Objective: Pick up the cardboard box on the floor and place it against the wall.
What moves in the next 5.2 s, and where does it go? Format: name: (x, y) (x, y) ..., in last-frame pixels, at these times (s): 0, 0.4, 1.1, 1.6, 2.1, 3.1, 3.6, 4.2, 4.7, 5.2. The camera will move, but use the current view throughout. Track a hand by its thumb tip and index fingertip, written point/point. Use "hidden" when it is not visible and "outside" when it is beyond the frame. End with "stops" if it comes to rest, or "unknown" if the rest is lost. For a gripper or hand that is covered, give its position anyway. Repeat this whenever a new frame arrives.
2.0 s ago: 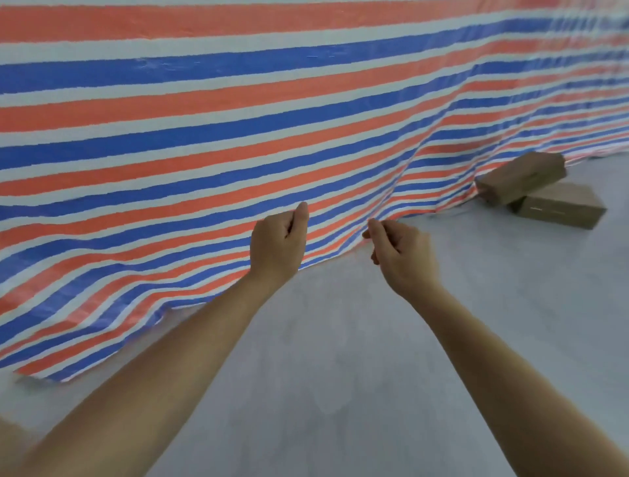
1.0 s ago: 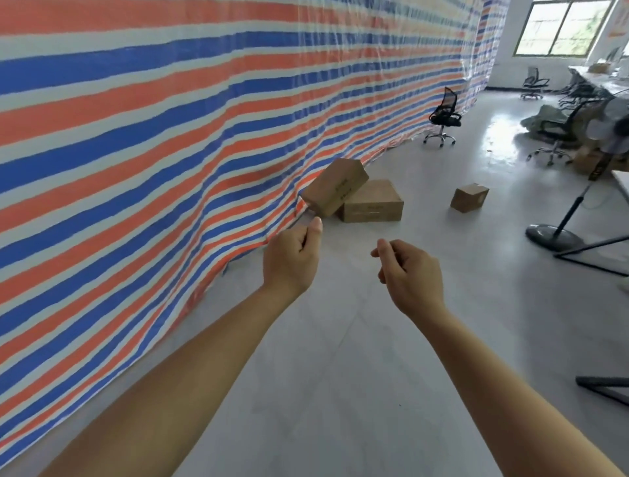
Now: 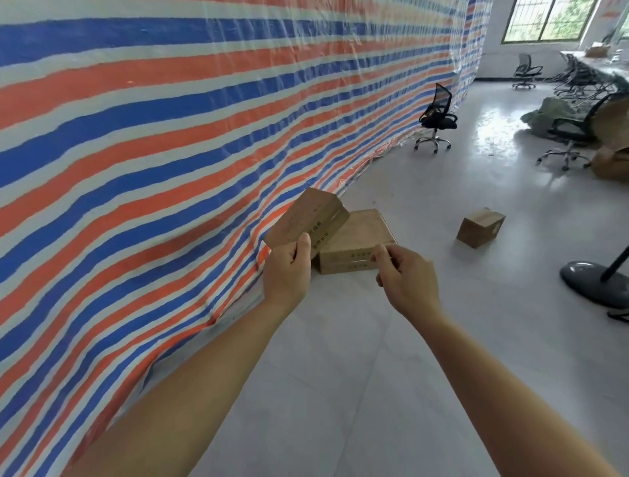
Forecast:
taped cardboard box with shipping labels: (308, 222) (308, 222) (308, 222) (308, 222) (310, 220) (310, 230) (310, 229) (307, 199) (280, 198) (105, 303)
left hand: (308, 233)/(312, 251) (313, 165)/(314, 167) (320, 132)/(319, 146) (319, 138)/(320, 145) (322, 176)/(313, 177) (317, 187)/(308, 186) (308, 182)/(298, 186) (282, 156)/(271, 162) (243, 162)/(233, 176) (66, 283)/(60, 336)
right hand: (381, 246)/(375, 271) (351, 167)/(349, 184) (348, 136)/(345, 145) (342, 153)/(346, 155) (329, 182)/(342, 186) (327, 195)/(336, 197) (322, 198)/(332, 200) (335, 156)/(340, 159) (315, 140)/(319, 137) (179, 168)/(171, 157)

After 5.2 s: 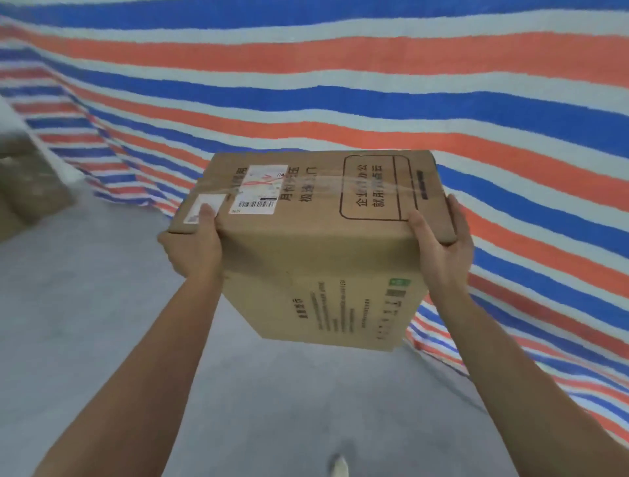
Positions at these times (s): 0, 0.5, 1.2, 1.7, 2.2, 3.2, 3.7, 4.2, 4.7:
taped cardboard box with shipping labels: (316, 241) outside outside outside outside outside outside outside outside
left hand: (206, 202)/(183, 223) outside outside outside outside outside outside outside outside
right hand: (417, 210)/(449, 193) (85, 166)/(101, 159) outside outside outside outside outside outside outside

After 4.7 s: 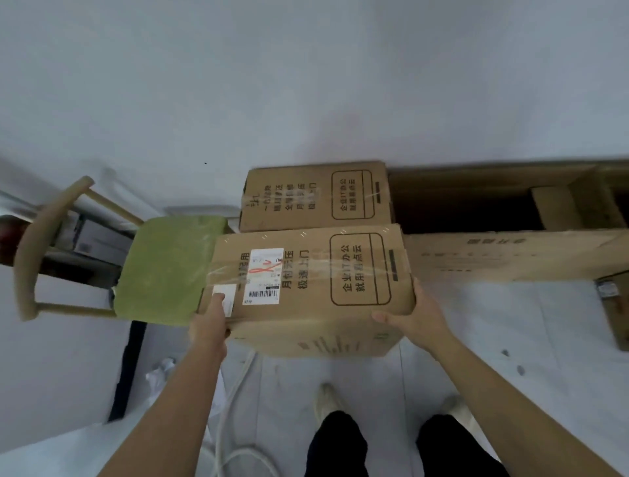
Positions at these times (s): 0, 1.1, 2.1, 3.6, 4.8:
taped cardboard box with shipping labels: (310, 287) (392, 290) hidden hidden hidden
left hand: (223, 296)/(221, 307) (509, 110)/(502, 142) unknown
right hand: (372, 320)/(395, 281) outside unknown

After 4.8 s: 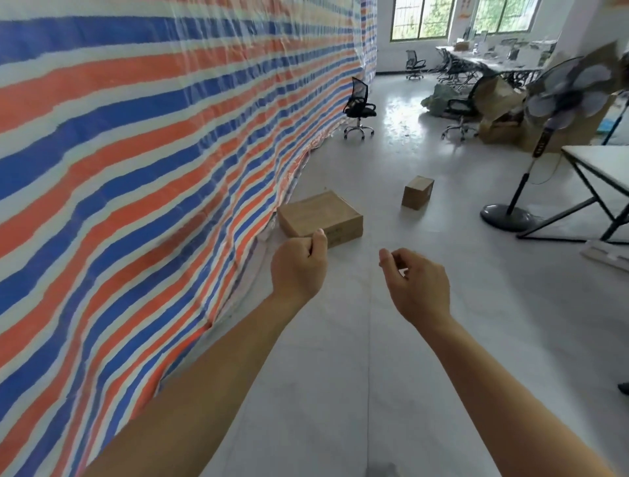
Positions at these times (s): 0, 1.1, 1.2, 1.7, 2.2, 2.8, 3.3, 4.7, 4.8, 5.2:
open cardboard box with line drawing: (321, 218) (321, 218) (321, 218) (321, 218) (321, 218) (321, 218) (317, 217) (294, 170) (290, 160) (309, 141)
left hand: (320, 223)/(322, 251) (342, 118)/(343, 127) (342, 116)/(344, 123) (330, 112)/(329, 119) (308, 114)/(310, 121) (309, 155)/(312, 158) (320, 206)/(313, 208) (303, 164)/(303, 166) (305, 157)/(303, 158) (334, 126)/(326, 126)
right hand: (385, 250)/(382, 267) (369, 123)/(370, 132) (368, 122)/(369, 131) (346, 114)/(349, 122) (322, 116)/(325, 120) (322, 153)/(324, 156) (323, 194)/(319, 191) (315, 157)/(310, 162) (313, 149)/(308, 154) (324, 119)/(322, 124)

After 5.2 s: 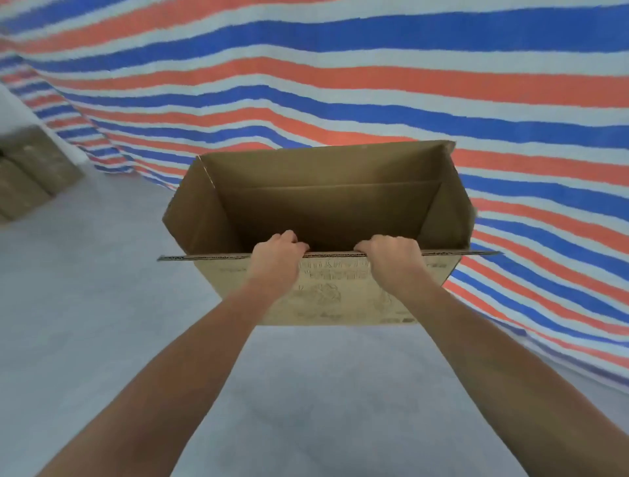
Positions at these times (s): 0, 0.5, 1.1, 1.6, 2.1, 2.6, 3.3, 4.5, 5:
open cardboard box with line drawing: (322, 231) (15, 275) outside outside outside outside outside outside outside
left hand: (293, 255)/(308, 240) outside outside outside outside outside outside outside outside
right hand: (385, 256)/(356, 247) (34, 274)/(9, 278) outside outside outside outside outside outside outside

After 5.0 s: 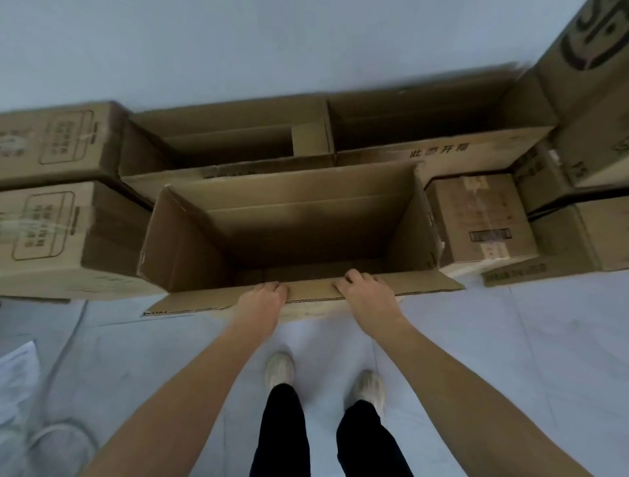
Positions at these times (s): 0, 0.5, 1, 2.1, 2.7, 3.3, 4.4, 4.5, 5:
open cardboard box with line drawing: (295, 241) (242, 224) (229, 223) hidden hidden hidden hidden hidden hidden
left hand: (268, 300)/(285, 279) (223, 282)/(235, 266) (231, 234)/(233, 237) unknown
right hand: (357, 305)/(336, 279) (297, 279)/(284, 260) (289, 237)/(290, 213) unknown

